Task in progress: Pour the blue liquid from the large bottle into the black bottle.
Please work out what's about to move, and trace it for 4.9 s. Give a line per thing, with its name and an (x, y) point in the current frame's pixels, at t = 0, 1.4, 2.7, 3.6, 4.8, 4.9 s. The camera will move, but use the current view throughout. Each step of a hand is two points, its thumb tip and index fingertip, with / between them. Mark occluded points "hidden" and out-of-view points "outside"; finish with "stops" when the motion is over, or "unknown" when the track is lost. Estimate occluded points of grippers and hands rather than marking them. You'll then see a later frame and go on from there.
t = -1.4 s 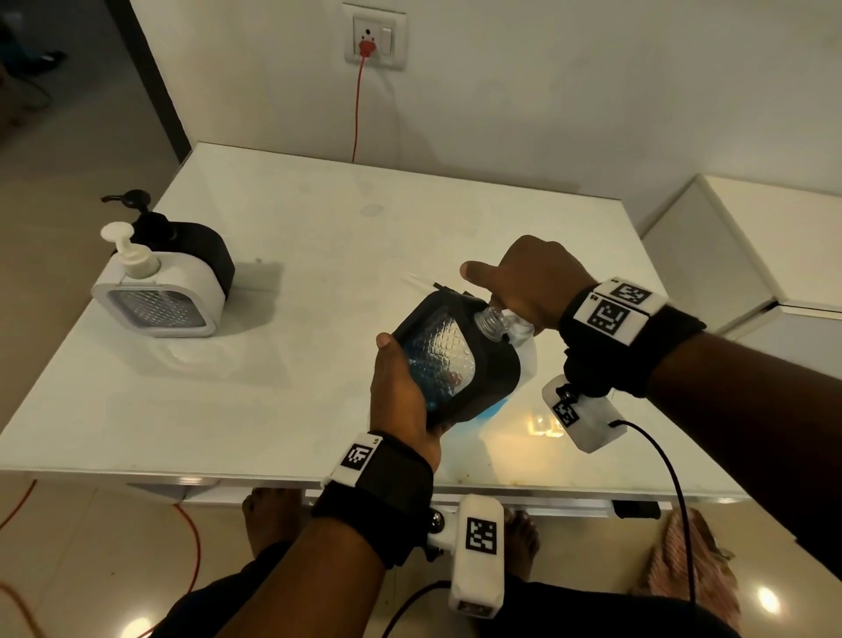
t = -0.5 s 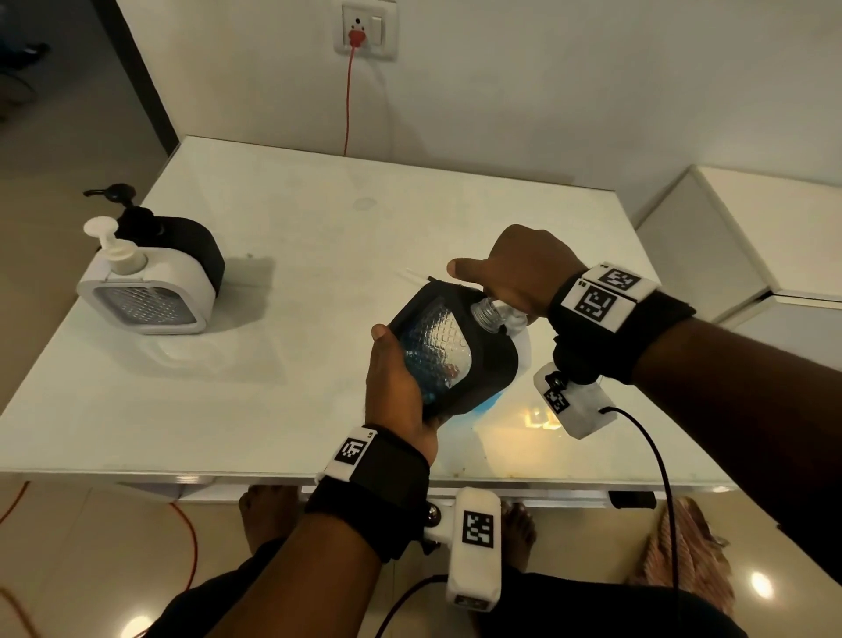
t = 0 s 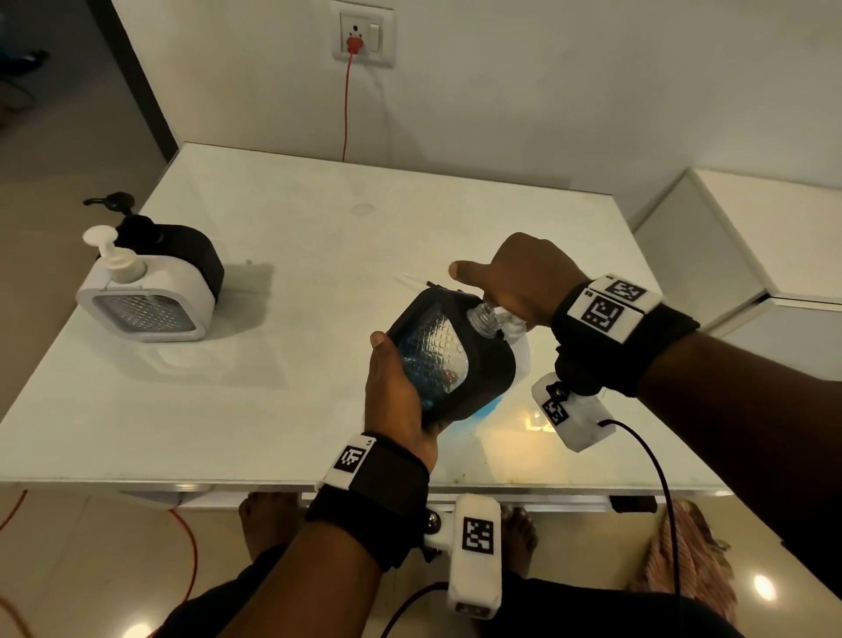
right hand: (449, 261)/(497, 296) (445, 249)/(487, 295) (450, 253)/(499, 291) (442, 243)/(491, 293) (450, 259)/(499, 291) (460, 262)/(500, 289)

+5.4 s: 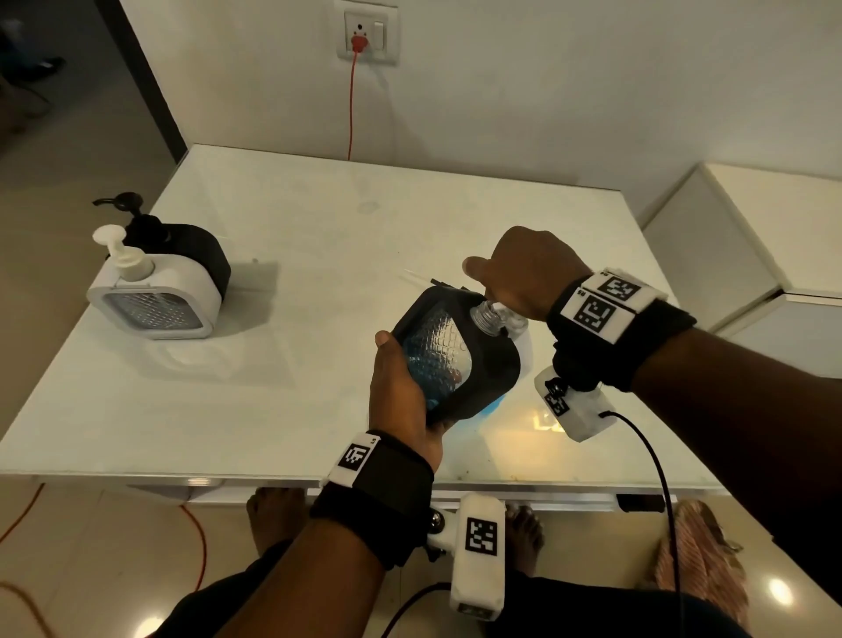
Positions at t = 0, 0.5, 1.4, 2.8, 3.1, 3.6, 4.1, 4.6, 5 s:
right hand: (469, 259)/(502, 285) (450, 253)/(503, 287) (441, 238)/(500, 293) (447, 237)/(499, 290) (447, 253)/(497, 289) (451, 246)/(497, 289) (447, 240)/(495, 291) (447, 236)/(498, 295) (453, 241)/(495, 291)

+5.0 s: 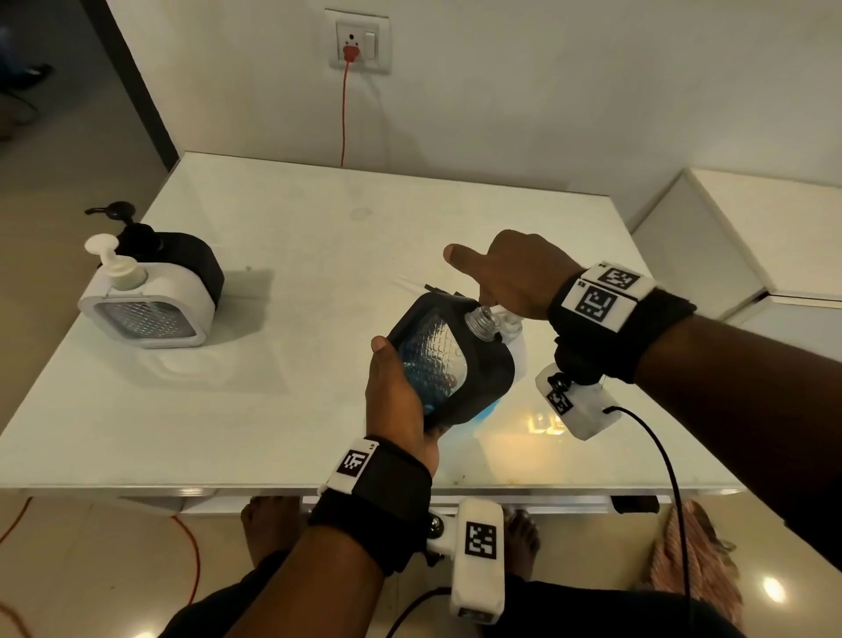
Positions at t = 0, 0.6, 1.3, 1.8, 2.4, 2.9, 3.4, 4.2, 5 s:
right hand: (446, 247)/(488, 295) (438, 240)/(484, 301) (439, 251)/(497, 299) (437, 248)/(492, 300) (439, 262)/(496, 294) (437, 250)/(490, 299) (436, 256)/(491, 299) (445, 243)/(498, 297) (435, 247)/(492, 298)

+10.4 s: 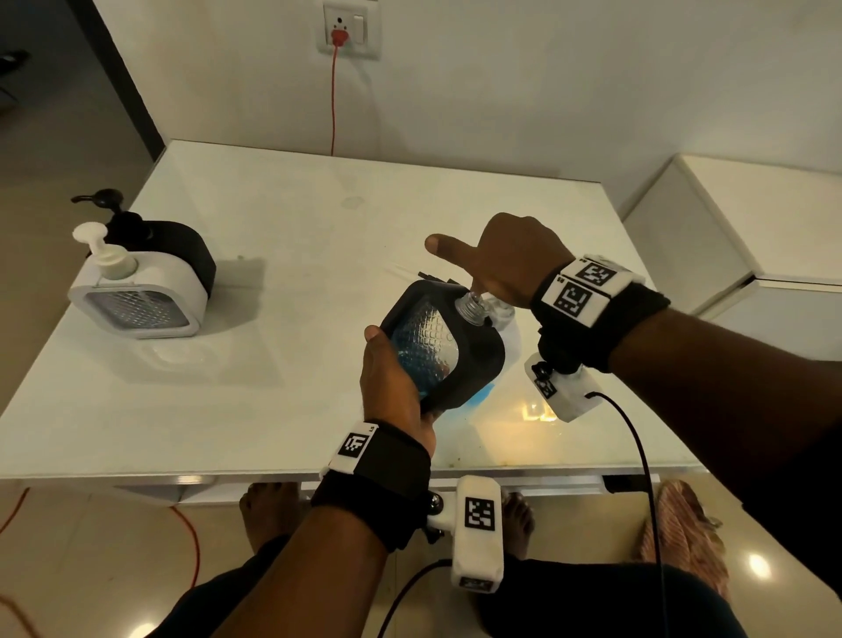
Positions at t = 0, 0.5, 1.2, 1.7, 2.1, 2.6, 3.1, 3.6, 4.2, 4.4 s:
black square bottle with clear window, no pump: (442, 346) (442, 346) (442, 347) (442, 348) (443, 350) (444, 351) (442, 354) (443, 353) (348, 262) (348, 238)
left hand: (373, 328)/(408, 324) (375, 327)/(408, 325) (374, 328)/(408, 324) (373, 328)/(407, 323) (375, 329)/(407, 325) (376, 332)/(411, 327) (368, 340)/(419, 328) (370, 341)/(421, 331) (273, 287)/(320, 245) (269, 277)/(320, 238)
right hand: (428, 238)/(490, 281) (432, 225)/(488, 282) (439, 227)/(490, 283) (429, 237)/(490, 283) (427, 227)/(488, 283) (426, 225)/(485, 290) (430, 209)/(465, 294) (437, 169)/(439, 264) (375, 252)/(391, 204) (387, 231)/(385, 176)

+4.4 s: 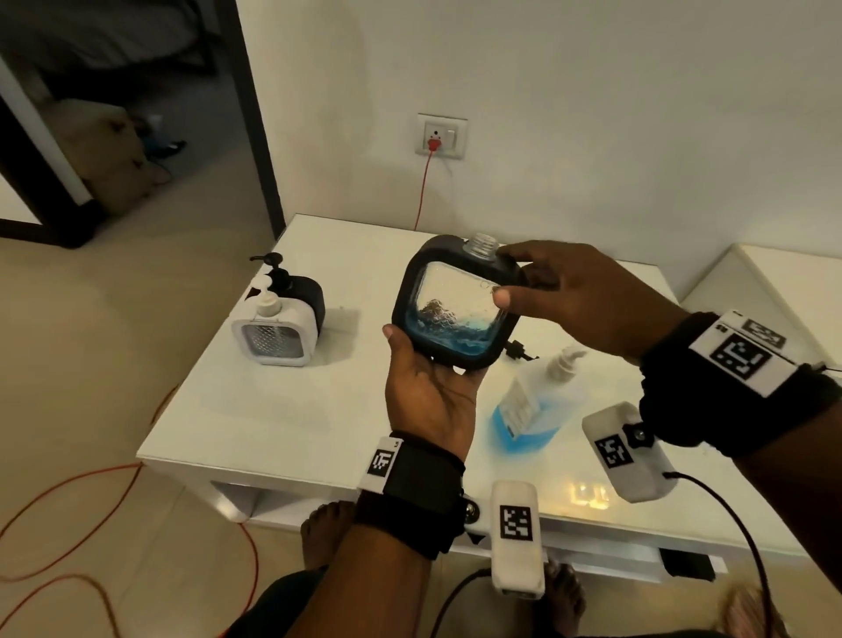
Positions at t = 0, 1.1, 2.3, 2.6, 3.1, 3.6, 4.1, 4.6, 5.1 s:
black square bottle with clear window, no pump: (457, 301) (456, 364) (523, 400) stops
left hand: (396, 324)/(430, 300) (394, 348)/(444, 336) (473, 366)/(502, 380) (469, 366)/(498, 380) stops
right hand: (491, 299)/(489, 261) (523, 258)/(528, 291) (525, 280)/(531, 349) (520, 292)/(535, 353) (513, 292)/(540, 359) (520, 285)/(541, 357) (517, 286)/(555, 344) (515, 293)/(552, 350) (517, 293)/(554, 347)

